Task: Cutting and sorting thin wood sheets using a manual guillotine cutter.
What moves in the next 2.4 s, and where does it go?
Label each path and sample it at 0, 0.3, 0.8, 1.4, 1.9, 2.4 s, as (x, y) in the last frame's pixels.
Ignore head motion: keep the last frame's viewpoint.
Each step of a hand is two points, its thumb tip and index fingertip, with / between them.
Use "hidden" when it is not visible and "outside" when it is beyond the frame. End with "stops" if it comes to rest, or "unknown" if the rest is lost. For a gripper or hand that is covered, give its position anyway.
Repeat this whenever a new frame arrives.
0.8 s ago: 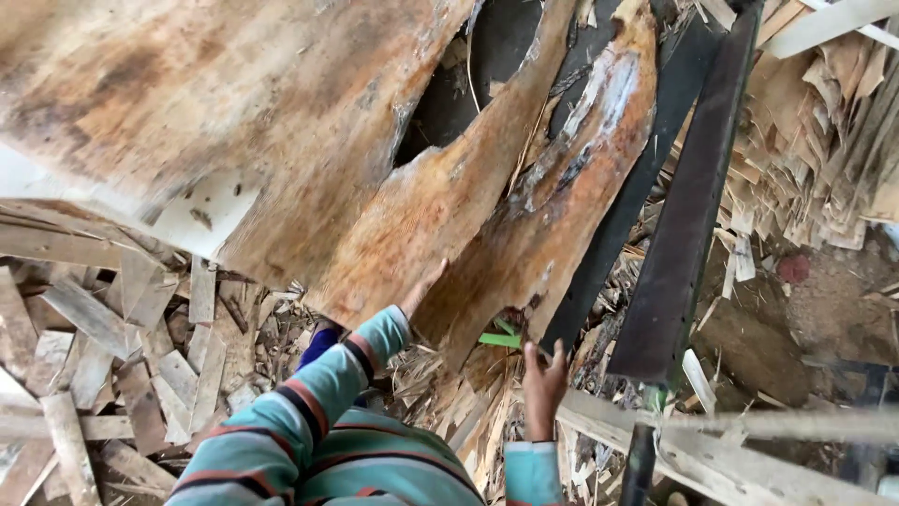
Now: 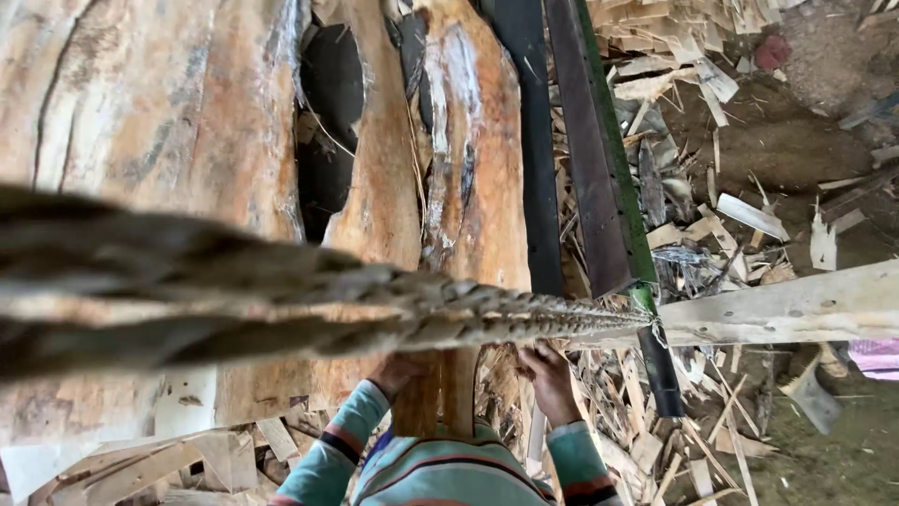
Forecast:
narrow wood veneer strip with grey streak: (471, 204) (516, 214) (543, 212) (537, 187) (516, 203) (515, 220)
green guillotine blade arm with black handle: (607, 183) (607, 183) (639, 179) (630, 180) (582, 194) (624, 198)
left hand: (419, 369)/(431, 366) (444, 352)/(459, 345) (491, 345)/(488, 323) (509, 296)/(504, 280) (486, 293)/(484, 282) (457, 326)/(470, 326)
right hand: (533, 345)/(529, 334) (578, 354)/(577, 350) (706, 336)/(668, 329) (673, 348)/(676, 333) (595, 368)/(605, 351) (652, 357)/(661, 345)

